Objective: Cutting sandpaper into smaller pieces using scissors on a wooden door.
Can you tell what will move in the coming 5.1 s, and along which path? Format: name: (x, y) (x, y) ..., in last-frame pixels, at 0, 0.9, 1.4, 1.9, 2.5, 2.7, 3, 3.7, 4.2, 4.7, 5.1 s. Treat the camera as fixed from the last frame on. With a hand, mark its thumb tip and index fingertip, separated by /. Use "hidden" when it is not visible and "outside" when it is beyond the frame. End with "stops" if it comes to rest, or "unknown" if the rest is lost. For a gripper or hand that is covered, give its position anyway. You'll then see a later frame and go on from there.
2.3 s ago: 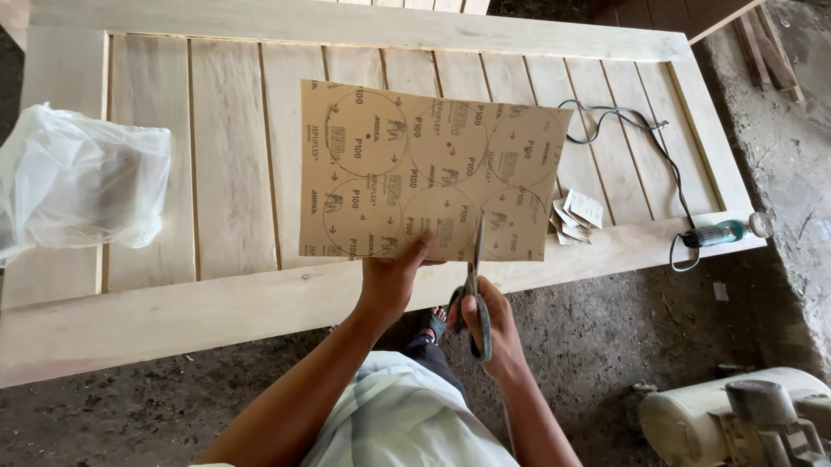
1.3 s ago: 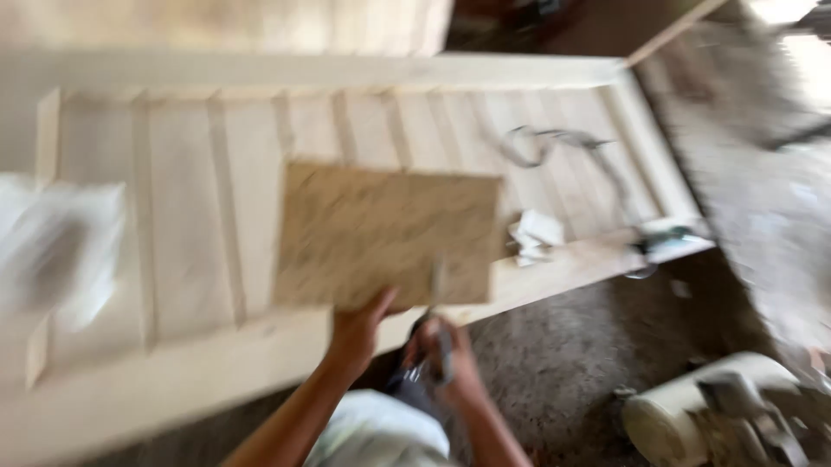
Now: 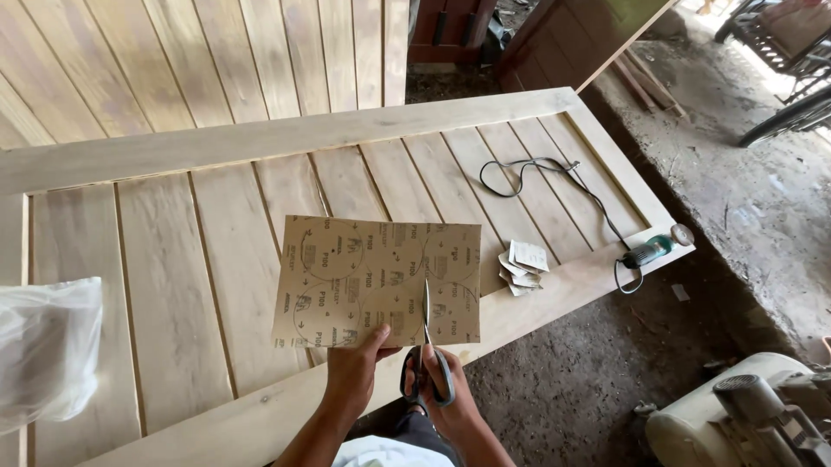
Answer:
black-handled scissors: (427, 345) (426, 349) (425, 352) (427, 349) (430, 345) (429, 346) (431, 335) (435, 331) (426, 330) (436, 313) (411, 342)
P100 sandpaper sheet: (379, 283) (380, 292) (380, 297) (380, 298) (379, 297) (377, 299) (378, 301) (376, 307) (371, 309) (341, 298) (352, 254)

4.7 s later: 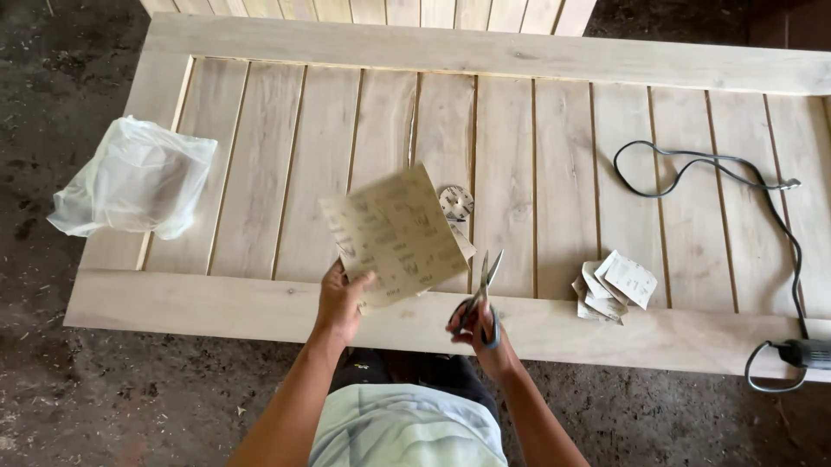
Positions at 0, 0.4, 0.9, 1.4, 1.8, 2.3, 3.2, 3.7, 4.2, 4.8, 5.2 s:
black-handled scissors: (482, 298) (419, 316) (398, 306) (385, 301) (391, 302) (390, 299) (397, 281) (413, 289) (422, 301) (425, 294) (432, 300)
P100 sandpaper sheet: (395, 236) (410, 200) (383, 197) (394, 205) (390, 203) (406, 218) (417, 238) (433, 248) (426, 248) (430, 258) (435, 260)
left hand: (373, 276)/(367, 253) (371, 228)/(358, 205) (355, 226)/(349, 202) (360, 229)/(358, 200) (357, 228)/(355, 200) (368, 240)/(370, 211) (381, 260)/(390, 226) (384, 266)/(404, 242) (386, 271)/(398, 232) (385, 280)/(401, 243) (389, 283)/(405, 245)
right hand: (490, 304)/(462, 316) (402, 341)/(413, 338) (378, 314)/(398, 333) (366, 307)/(380, 326) (373, 308)/(385, 331) (377, 299)/(381, 321) (415, 282)/(371, 303) (407, 295)/(395, 296) (399, 297)/(401, 308) (405, 293)/(409, 291) (407, 297)/(410, 302)

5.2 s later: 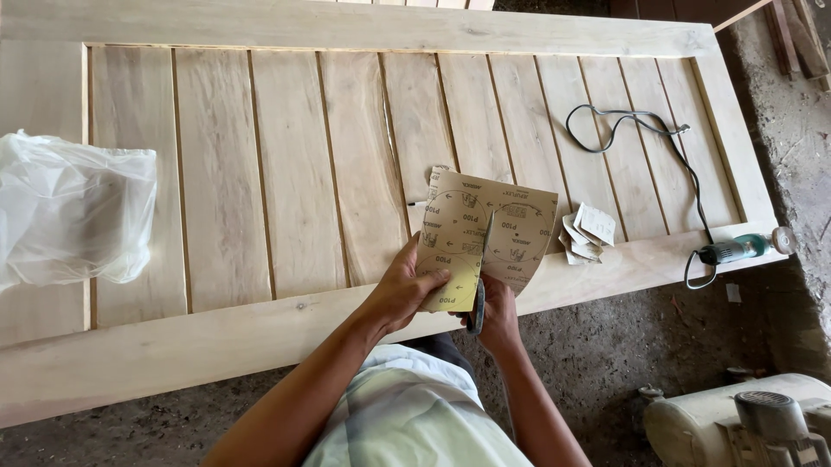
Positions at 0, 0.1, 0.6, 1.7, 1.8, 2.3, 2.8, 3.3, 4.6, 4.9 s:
black-handled scissors: (479, 278) (477, 278) (478, 277) (494, 274) (492, 274) (446, 321) (444, 299) (442, 294) (447, 288) (451, 285)
P100 sandpaper sheet: (483, 239) (483, 238) (468, 246) (456, 279) (448, 277) (403, 230) (436, 236) (422, 234) (417, 246) (415, 248)
P100 sandpaper strip: hidden hidden (520, 242) (441, 223) stops
left hand: (447, 271)/(439, 232) (448, 271)/(438, 231) (447, 282)/(438, 237) (428, 301)/(440, 279) (421, 281)/(436, 270) (382, 234)/(382, 231) (424, 247)/(424, 243) (423, 244)/(425, 242) (434, 259)/(434, 258) (435, 265)/(436, 266)
right hand: (458, 281)/(452, 286) (456, 282)/(452, 288) (459, 278)/(453, 273) (478, 280)/(465, 295) (482, 277)/(469, 293) (442, 324)/(440, 342) (435, 310)/(425, 312) (430, 303)/(433, 323) (438, 291)/(429, 311) (447, 284)/(422, 299)

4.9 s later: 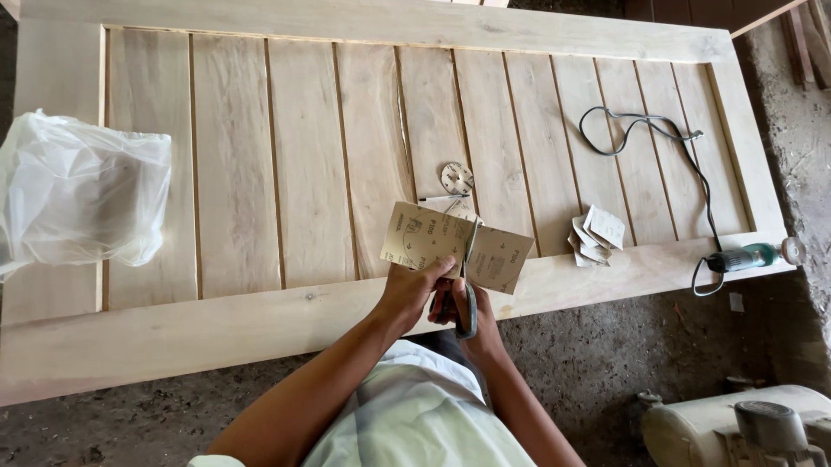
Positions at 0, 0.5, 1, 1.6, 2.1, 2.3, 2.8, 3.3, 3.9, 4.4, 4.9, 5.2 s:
black-handled scissors: (465, 280) (451, 313) (493, 339) (513, 354) (450, 305) (437, 282) (454, 268) (455, 271) (454, 270) (460, 264) (463, 267) (462, 271)
P100 sandpaper sheet: (435, 241) (399, 233) (417, 262) stops
P100 sandpaper strip: (481, 265) (481, 265) (484, 249) (534, 210) (393, 155) (424, 158) (463, 195) (450, 198) (445, 196) (457, 212) (453, 218) (444, 230)
left hand: (450, 260)/(450, 261) (395, 254)/(393, 254) (439, 268)/(429, 244) (494, 228)/(493, 222) (364, 167)/(357, 161) (387, 181)/(385, 181) (435, 221)/(439, 218) (434, 222)/(440, 218) (431, 221)/(439, 218) (440, 233)/(449, 233) (445, 239)/(450, 241) (443, 246)/(445, 251)
right hand: (460, 279)/(434, 292) (449, 312)/(440, 334) (490, 335)/(476, 355) (510, 349)/(490, 364) (444, 311)/(444, 325) (430, 300)/(422, 298) (441, 282)/(431, 272) (443, 286)/(438, 277) (436, 278)/(439, 298) (450, 274)/(430, 271) (450, 270)/(440, 286) (453, 266)/(429, 281)

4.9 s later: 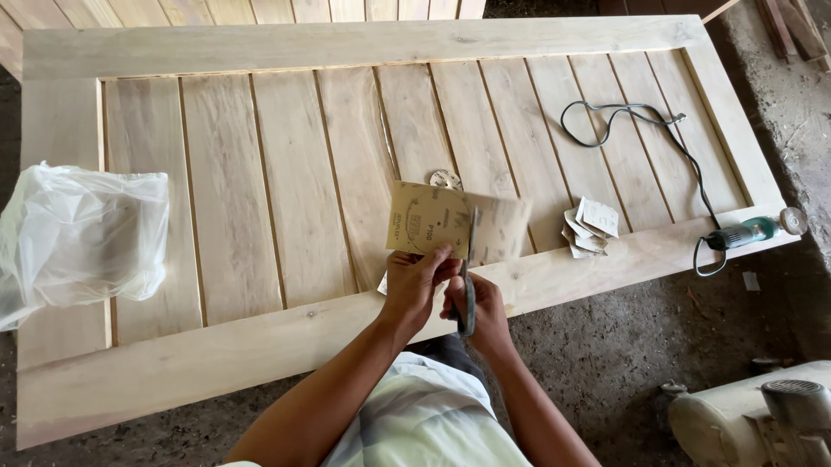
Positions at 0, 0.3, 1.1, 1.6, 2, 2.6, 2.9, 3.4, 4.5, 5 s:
black-handled scissors: (466, 272) (466, 277) (480, 327) (485, 333) (482, 302) (504, 276) stops
P100 sandpaper strip: (444, 222) (440, 234) (412, 265) (434, 275) stops
P100 sandpaper strip: (453, 239) (453, 239) (453, 239) (456, 236) (466, 216) (531, 203) (546, 217) (569, 213) (582, 232) (577, 228)
left hand: (446, 248)/(451, 248) (445, 255)/(447, 259) (384, 281)/(372, 274) (437, 274)/(419, 246) (430, 239)/(426, 233) (446, 238)/(435, 234) (450, 242)/(435, 237) (463, 234)/(450, 228) (477, 248)/(463, 237) (478, 245)/(460, 233)
right hand: (454, 276)/(447, 293) (457, 272)/(436, 290) (478, 323)/(466, 345) (479, 330)/(473, 352) (482, 302)/(477, 325) (518, 283)/(486, 285) (521, 304)/(494, 298) (511, 301)/(504, 307) (530, 293)/(497, 308) (526, 290)/(495, 308)

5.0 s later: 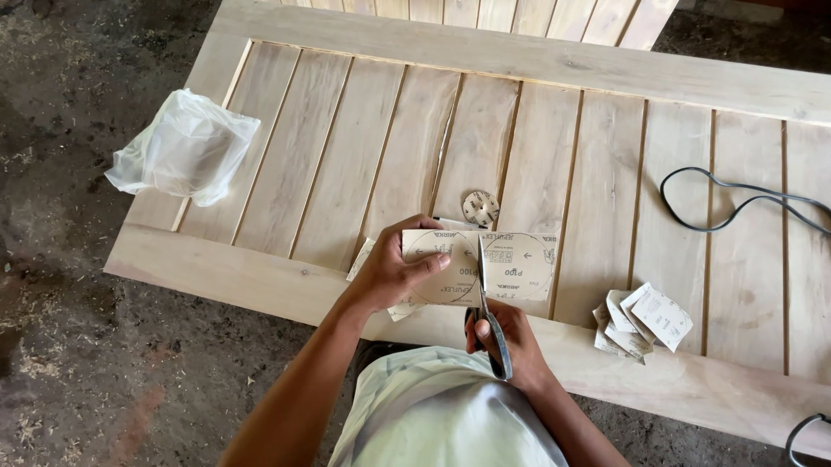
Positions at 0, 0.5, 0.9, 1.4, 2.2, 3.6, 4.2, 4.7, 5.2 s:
black-handled scissors: (484, 309) (482, 301) (488, 300) (489, 308) (496, 321) (520, 276) (490, 286) (497, 285) (499, 289)
P100 sandpaper strip: (479, 269) (478, 272) (480, 275) (448, 278) (429, 289) (450, 297) (446, 244) stops
left hand: (447, 259)/(444, 243) (444, 264)/(442, 244) (449, 269)/(442, 235) (449, 276)/(450, 245) (447, 271)/(443, 264) (469, 269)/(473, 243) (457, 249)/(463, 242) stops
right hand: (480, 327)/(471, 337) (489, 328)/(469, 336) (489, 324)/(468, 331) (493, 336)/(484, 351) (501, 349)/(491, 355) (488, 308)/(491, 302) (490, 338)/(467, 305) (494, 324)/(484, 314) (491, 321)/(490, 328)

